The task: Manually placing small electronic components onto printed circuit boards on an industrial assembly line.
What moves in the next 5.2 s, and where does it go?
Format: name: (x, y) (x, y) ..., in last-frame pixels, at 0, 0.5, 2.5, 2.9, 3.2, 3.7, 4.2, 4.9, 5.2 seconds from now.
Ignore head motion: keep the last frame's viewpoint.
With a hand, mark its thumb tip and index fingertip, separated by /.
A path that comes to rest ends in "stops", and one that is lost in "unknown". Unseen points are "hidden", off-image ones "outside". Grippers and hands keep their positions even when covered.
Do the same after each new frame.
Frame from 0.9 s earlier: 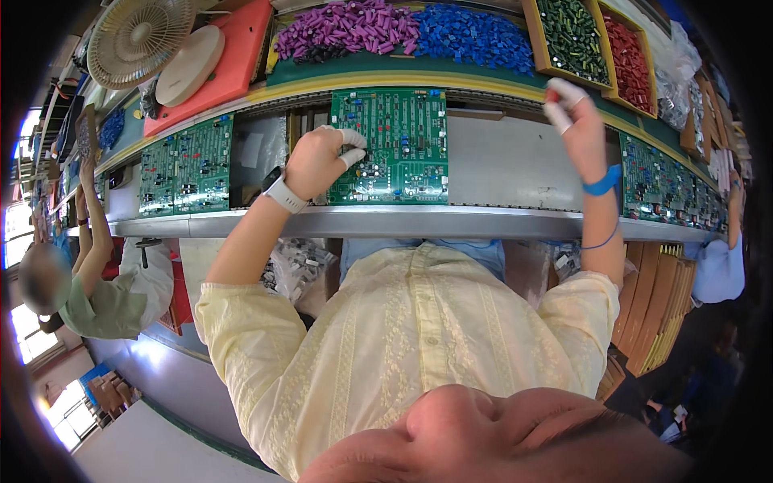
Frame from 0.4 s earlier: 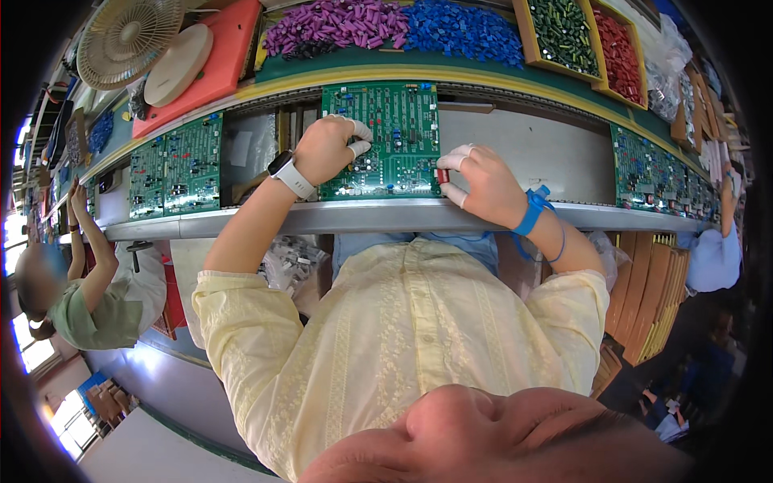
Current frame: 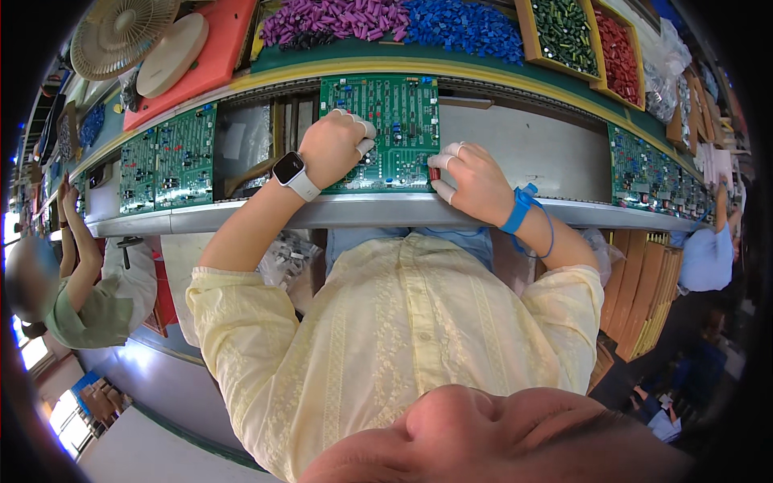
left hand: (368, 144)/(369, 137) (395, 80)/(392, 70) (381, 111)/(382, 107) (383, 116)/(383, 112) (384, 117)/(385, 113) (385, 121)/(387, 114) (387, 121)/(387, 116) (367, 39)/(371, 33) (358, 48)/(365, 37)
right hand: (439, 180)/(436, 166) (438, 177)/(435, 164) (417, 86)/(415, 84) (442, 53)/(448, 50) (439, 54)/(435, 48) (409, 83)/(404, 77) (408, 87)/(402, 81) (398, 109)/(391, 105) (398, 112)/(392, 106)

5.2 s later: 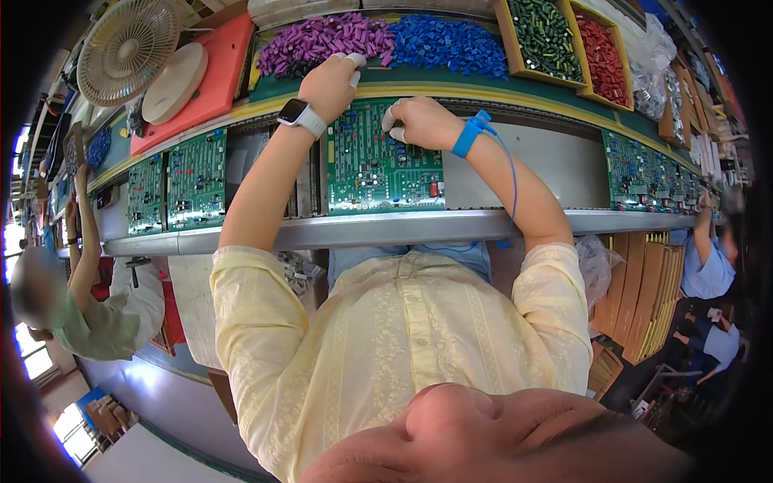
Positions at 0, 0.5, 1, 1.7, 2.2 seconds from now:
left hand: (354, 74)/(359, 63) (338, 199)/(342, 190) (333, 208)/(336, 199) (342, 209)/(346, 203) (343, 203)/(348, 184)
right hand: (395, 134)/(389, 129) (531, 51)/(529, 40) (590, 79)/(594, 75) (598, 77)/(600, 74) (537, 52)/(538, 43)

